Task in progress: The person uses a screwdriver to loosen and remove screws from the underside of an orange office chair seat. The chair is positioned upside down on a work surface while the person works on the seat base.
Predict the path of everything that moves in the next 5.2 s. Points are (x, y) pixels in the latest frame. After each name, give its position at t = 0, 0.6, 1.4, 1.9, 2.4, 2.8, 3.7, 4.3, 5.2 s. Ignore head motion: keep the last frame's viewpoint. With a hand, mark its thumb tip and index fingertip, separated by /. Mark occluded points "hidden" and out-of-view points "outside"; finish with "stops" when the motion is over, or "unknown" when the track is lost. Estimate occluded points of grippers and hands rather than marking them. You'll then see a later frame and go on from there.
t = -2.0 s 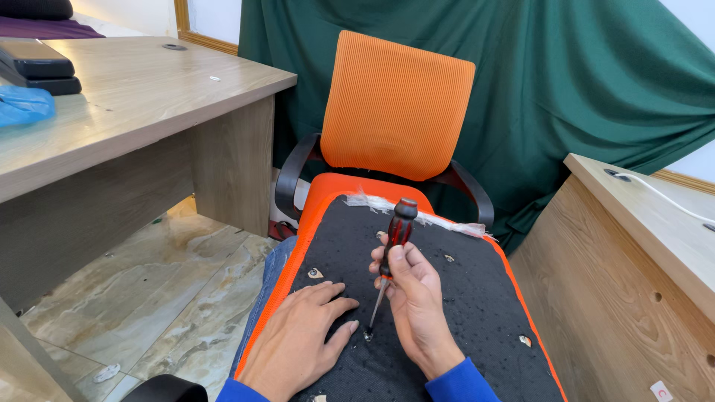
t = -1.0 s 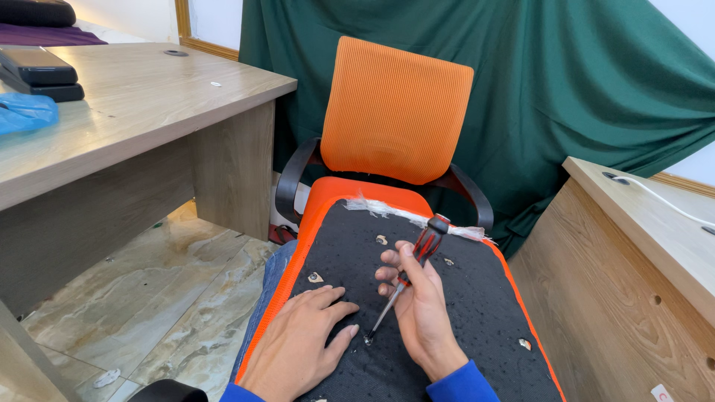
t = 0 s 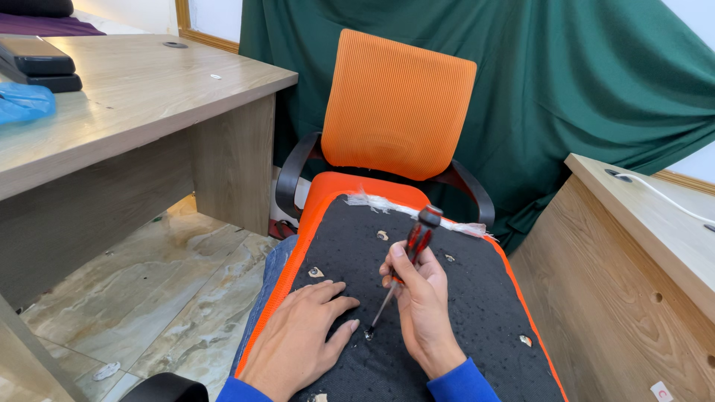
red and black screwdriver: (407, 260) (404, 260) (410, 260) (419, 272) (430, 267) (443, 281) (531, 291) (545, 327) (537, 279)
orange chair seat with black underside: (398, 313) (398, 313) (398, 313) (398, 313) (398, 313) (398, 313) (413, 323) (413, 336) (412, 339)
left hand: (353, 327)/(355, 302) (354, 327)/(356, 301) (354, 327)/(357, 301) (355, 329)/(357, 301) (353, 330)/(362, 299) (360, 306)/(346, 254) (334, 262)/(289, 256) (336, 271)/(289, 271) (349, 289)/(356, 264)
right hand: (397, 245)/(394, 245) (396, 245)/(391, 246) (435, 244)/(403, 228) (424, 246)/(411, 247) (437, 243)/(422, 244) (442, 257)/(430, 253) (514, 278)/(523, 285) (524, 309)/(522, 313) (563, 262)/(531, 260)

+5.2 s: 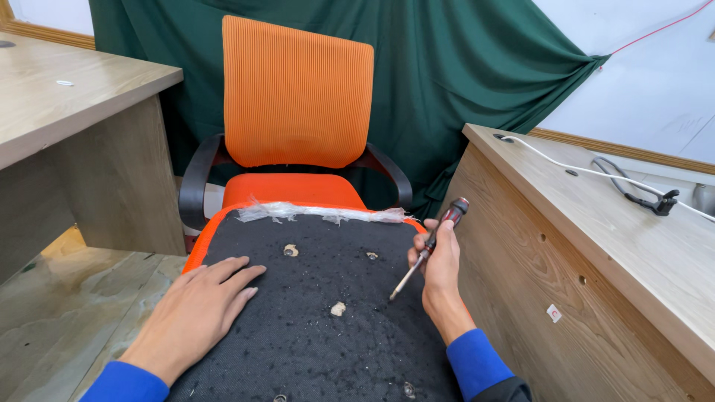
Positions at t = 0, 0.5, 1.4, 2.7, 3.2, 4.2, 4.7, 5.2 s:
red and black screwdriver: (432, 241) (421, 215) (417, 221) (405, 218) (408, 222) (404, 228) (413, 224) (404, 224)
left hand: (254, 293)/(261, 265) (358, 280)/(342, 251) (372, 296)/(360, 271) (367, 298)/(358, 277) stops
right hand: (449, 222)/(426, 225) (415, 209)/(446, 167) (410, 214)/(450, 183) (399, 209)/(423, 183) (416, 207)/(422, 189) (431, 183)/(406, 215) (422, 214)/(402, 218) (421, 214)/(402, 222)

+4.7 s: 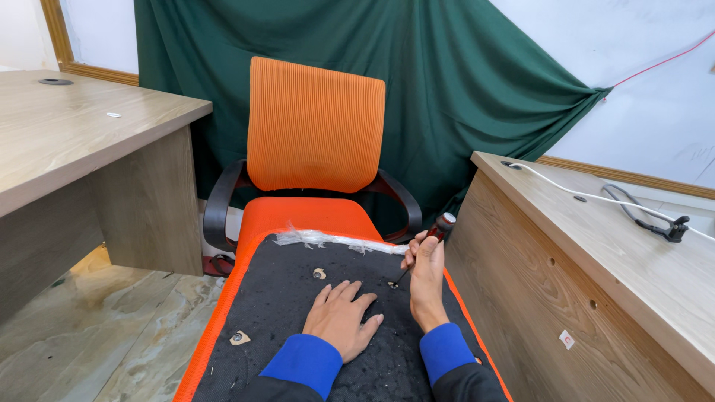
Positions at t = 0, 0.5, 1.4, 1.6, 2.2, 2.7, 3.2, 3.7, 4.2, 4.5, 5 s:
red and black screwdriver: (426, 246) (417, 245) (409, 241) (419, 241) (417, 239) (423, 244) (416, 241) (413, 240) (416, 243) (410, 241) (419, 247)
right hand: (434, 236)/(415, 240) (434, 236)/(415, 243) (396, 244)/(403, 237) (406, 240)/(414, 233) (409, 245)/(418, 232) (405, 243)/(410, 238) (404, 244)/(415, 233) (402, 247)/(414, 237) (403, 242)/(406, 242) (402, 246)/(407, 246) (412, 243)/(412, 240)

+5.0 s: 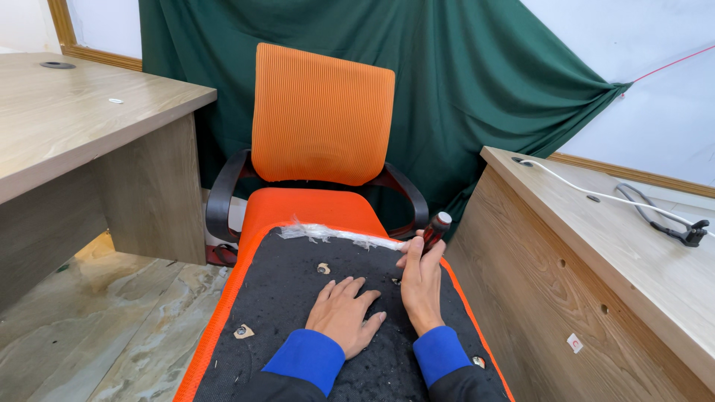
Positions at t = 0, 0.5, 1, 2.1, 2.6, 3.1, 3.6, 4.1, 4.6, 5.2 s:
right hand: (420, 238)/(419, 235) (440, 237)/(417, 232) (438, 224)/(457, 208) (428, 231)/(446, 207) (423, 230)/(441, 203) (434, 224)/(439, 199) (432, 227)/(440, 196) (423, 228)/(433, 206) (422, 226)/(437, 199) (432, 228)/(439, 202)

